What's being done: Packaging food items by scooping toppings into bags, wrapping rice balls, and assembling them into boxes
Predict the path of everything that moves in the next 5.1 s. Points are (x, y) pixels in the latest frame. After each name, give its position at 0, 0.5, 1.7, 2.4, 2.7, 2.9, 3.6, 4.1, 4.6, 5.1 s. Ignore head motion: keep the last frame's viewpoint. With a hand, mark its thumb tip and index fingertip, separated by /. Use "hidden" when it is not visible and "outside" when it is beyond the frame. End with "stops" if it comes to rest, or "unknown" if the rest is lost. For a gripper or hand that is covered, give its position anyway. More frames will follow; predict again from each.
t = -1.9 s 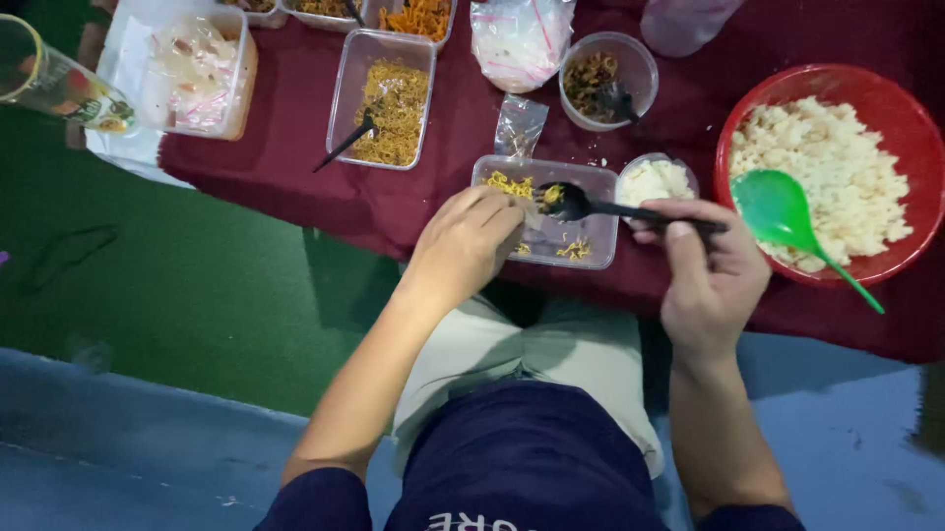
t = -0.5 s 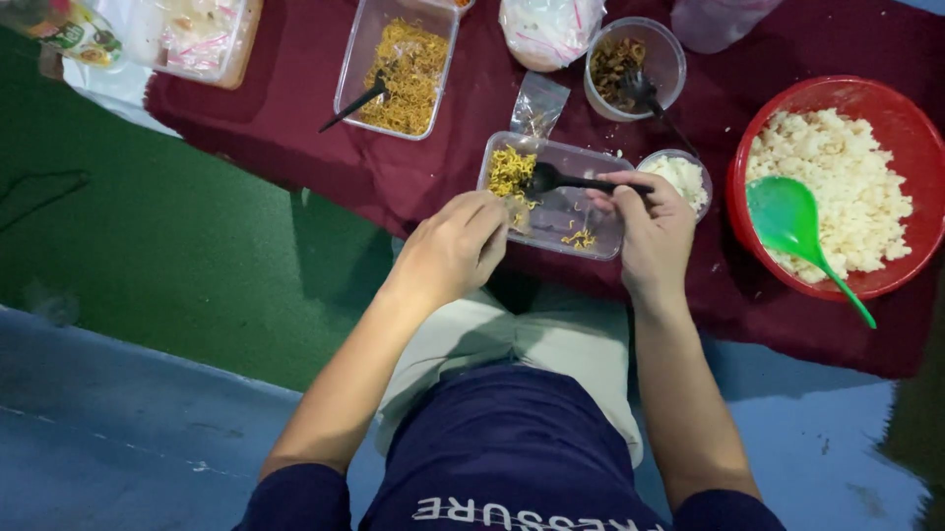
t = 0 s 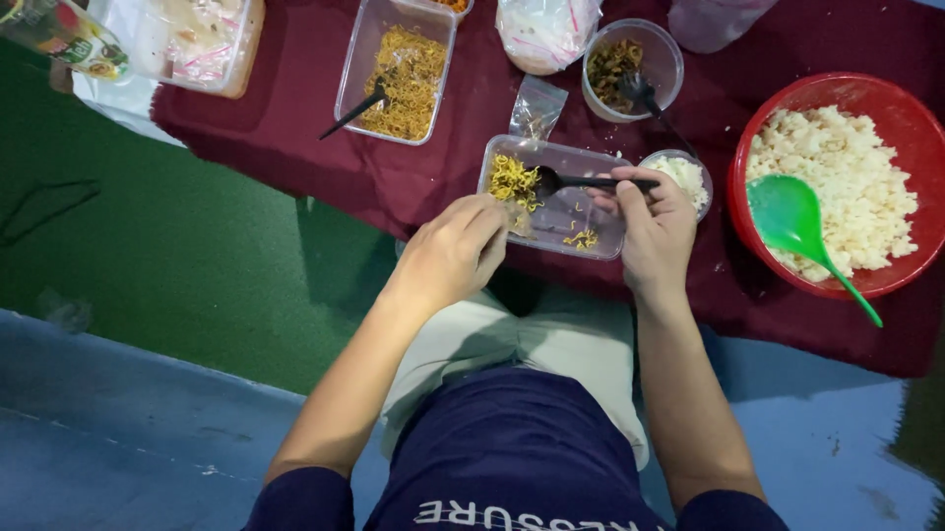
black plastic spork: (594, 183) (603, 188) (619, 216) (606, 219) (604, 221) (633, 212) (583, 204) (598, 197) (644, 211) (625, 225)
small zip bag of yellow topping: (518, 218) (524, 219) (547, 212) (545, 210) (545, 209) (544, 209) (526, 212) (539, 211) stops
left hand: (503, 226)/(502, 222) (515, 228)/(512, 225) (534, 213)/(533, 216) (548, 219)/(555, 215) (536, 220)/(542, 215) (527, 213)/(532, 211) (515, 220)/(513, 219) (535, 230)/(531, 225) (536, 213)/(540, 209) (525, 213)/(531, 211)
right hand: (625, 183)/(615, 172) (644, 187)/(635, 179) (649, 222)/(636, 217) (622, 216)/(607, 206) (624, 227)/(609, 221) (677, 213)/(660, 216) (611, 204)/(595, 199) (641, 199)/(632, 192) (692, 217)/(683, 215) (650, 243)/(640, 237)

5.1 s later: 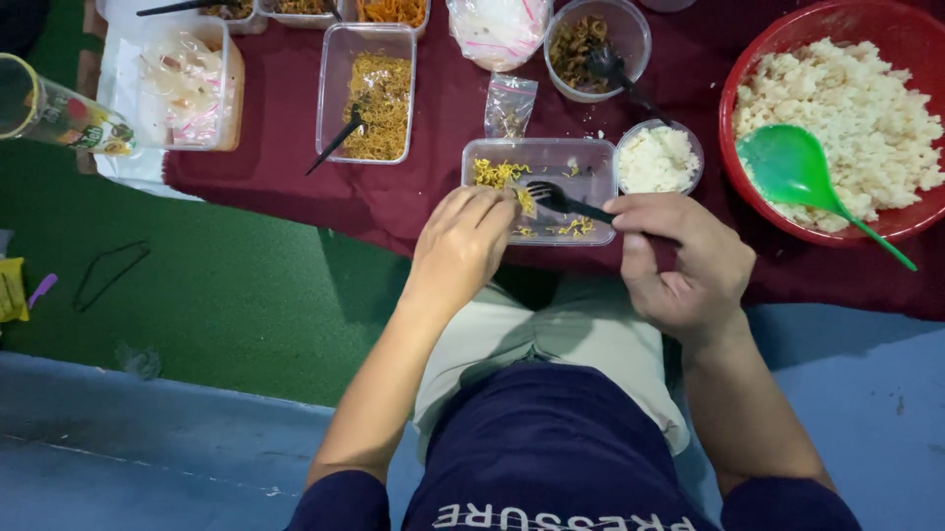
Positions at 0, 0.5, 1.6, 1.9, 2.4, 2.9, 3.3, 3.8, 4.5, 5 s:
black plastic spork: (594, 212) (627, 174) (561, 169) (573, 168) (610, 167) (571, 171) (601, 166) (618, 164) (611, 153) (580, 175)
left hand: (509, 212)/(514, 209) (505, 222)/(504, 219) (507, 223)/(500, 225) (503, 222)/(496, 227) (501, 222)/(494, 223) (504, 225)/(497, 228) (505, 215)/(498, 217) (520, 219)/(525, 205) (512, 210)/(518, 210) (519, 209)/(521, 217)
right hand: (621, 226)/(612, 221) (660, 171)/(644, 174) (586, 168)/(572, 164) (613, 164)/(604, 159) (639, 163)/(623, 165) (596, 164)/(584, 159) (647, 157)/(639, 155) (657, 132)/(646, 133) (652, 110)/(636, 115) (610, 157)/(592, 157)

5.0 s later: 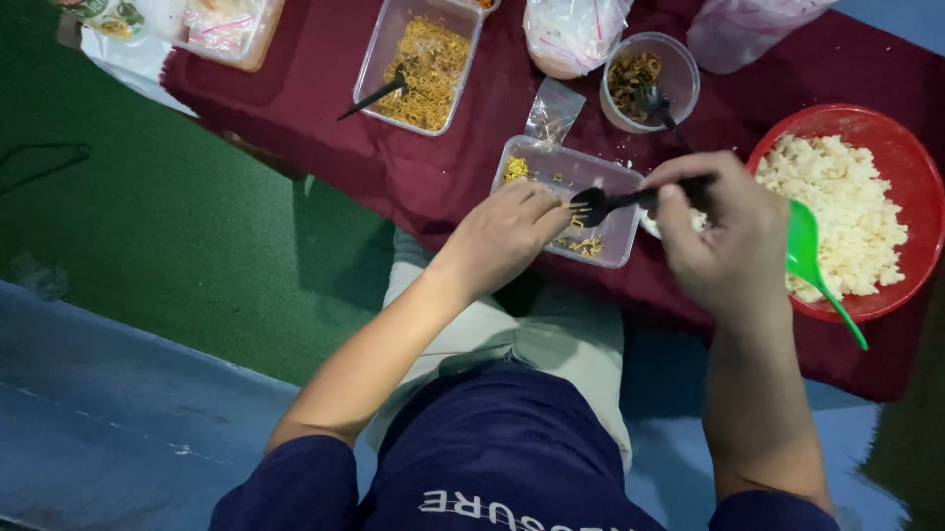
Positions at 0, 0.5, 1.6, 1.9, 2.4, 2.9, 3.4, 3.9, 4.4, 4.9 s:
black plastic spork: (638, 196) (647, 214) (725, 236) (710, 228) (661, 210) (749, 219) (730, 209) (666, 231) (658, 218) (658, 218)
small zip bag of yellow topping: (573, 215) (575, 221) (548, 182) (547, 187) (524, 198) (552, 193) (558, 186) (552, 199) (583, 249) (578, 265)
left hand: (555, 214)/(556, 223) (558, 222)/(568, 220) (534, 178)/(533, 174) (525, 186)/(534, 179) (505, 204)/(510, 203) (549, 207)/(549, 209) (556, 191)/(556, 191) (554, 201)/(549, 196) (587, 239)/(585, 239) (576, 256)/(580, 252)
right hand: (672, 186)/(655, 183) (647, 209)/(631, 202) (683, 239)/(674, 238) (646, 231)/(637, 227) (630, 214)/(623, 208) (652, 241)/(650, 234) (710, 218)/(702, 215) (663, 239)/(678, 229) (589, 241)/(595, 233) (585, 258)/(590, 255)

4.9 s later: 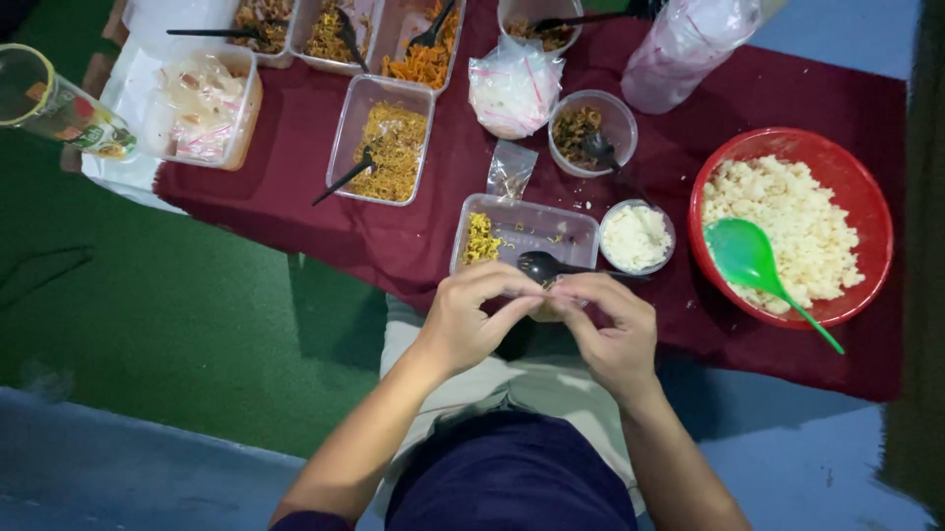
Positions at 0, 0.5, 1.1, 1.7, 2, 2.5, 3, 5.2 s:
black plastic spork: (576, 270) (576, 270) (550, 276) (402, 162) (298, 109) (331, 113) stops
clear rectangular tub of yellow shreds: (526, 243) (526, 243) (522, 245) (375, 152) (281, 123) (300, 130) stops
small zip bag of yellow topping: (545, 305) (545, 321) (579, 304) (535, 218) (526, 232) (559, 260) (575, 300) (529, 296)
small zip bag of brown topping: (511, 171) (511, 171) (511, 171) (511, 171) (511, 171) (511, 171) (511, 168) (517, 274)
left hand: (541, 298)/(544, 293) (536, 307)/(530, 307) (468, 225)/(457, 225) (315, 193)/(309, 204) (257, 181)/(253, 190) (270, 193)/(243, 200) (522, 193)/(498, 178) (547, 291)/(536, 268)
right hand: (552, 297)/(555, 294) (555, 303)/(558, 308) (610, 284)/(610, 281) (572, 207)/(576, 210) (554, 220)/(556, 223) (593, 254)/(595, 255) (607, 288)/(604, 281) outside

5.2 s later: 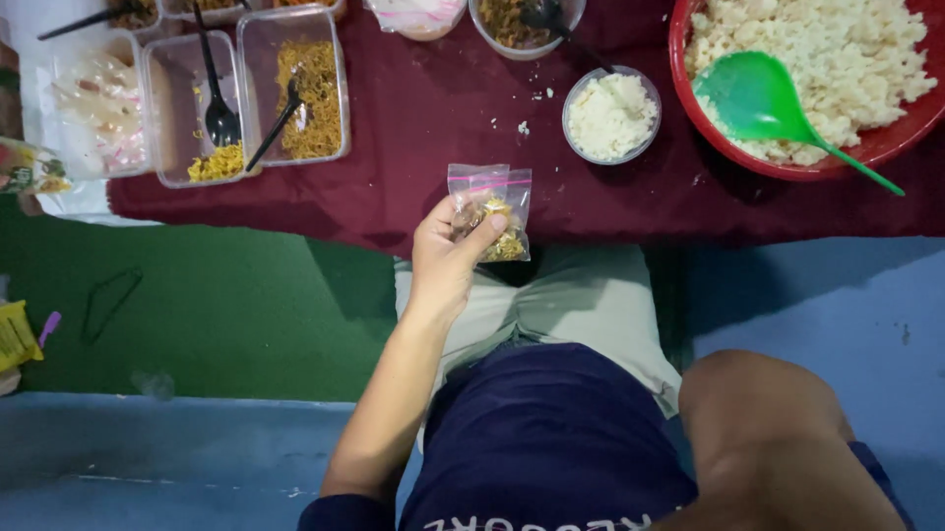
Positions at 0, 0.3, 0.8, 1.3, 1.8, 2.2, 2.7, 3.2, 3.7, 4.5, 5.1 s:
small zip bag of yellow topping: (502, 221) (484, 215) (475, 201) (465, 198) (538, 161) (649, 82) outside outside outside stops
small zip bag of brown topping: (474, 204) (451, 197) (436, 189) (426, 186) (501, 123) (641, 5) outside outside outside stops
small clear cup of rice: (611, 115) (611, 115) (611, 115) (597, 188) (750, 213) outside outside outside outside outside outside
left hand: (504, 216)/(490, 192) (484, 215)/(473, 192) (468, 206)/(454, 186) (440, 207)/(436, 190) (559, 169)/(537, 109) (745, 27)/outside outside outside outside outside outside
right hand: (765, 504)/(754, 494) (691, 259)/(684, 266) (553, 163)/(663, 69) (555, 226)/(650, 137) (663, 251)/(915, 154) outside outside outside outside outside outside

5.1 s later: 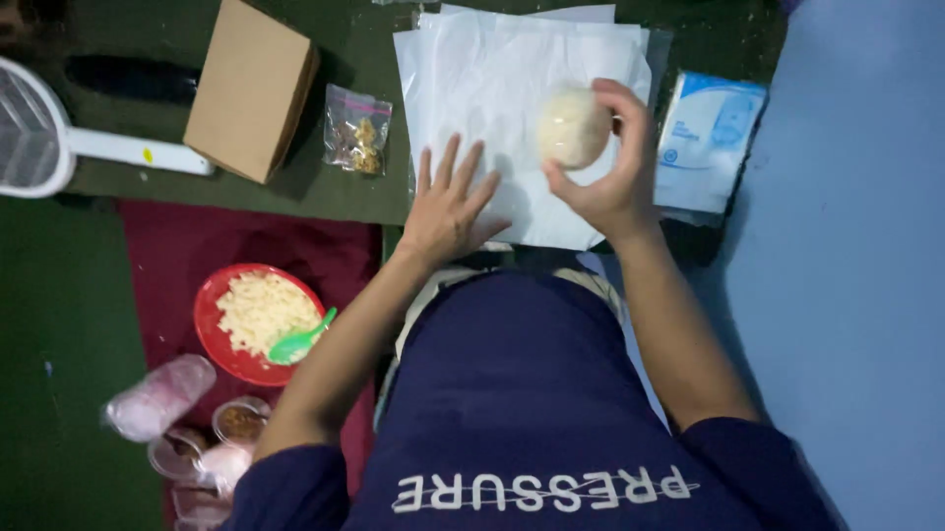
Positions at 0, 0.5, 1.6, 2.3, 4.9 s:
small clear cup of rice: (573, 127) (521, 139) stops
brown cardboard box: (251, 90) (251, 90) (260, 87) (248, 124) (248, 124)
white electric fly swatter racket: (44, 136) (44, 136) (44, 136) (37, 138) outside
left hand: (506, 233)/(499, 179) (479, 211)/(459, 164) (292, 164)/(226, 102) (193, 138)/(140, 131) unknown
right hand: (551, 165)/(601, 104) (508, 177)/(571, 104) (507, 192)/(525, 130) (498, 190)/(518, 128) (329, 169)/(325, 105)

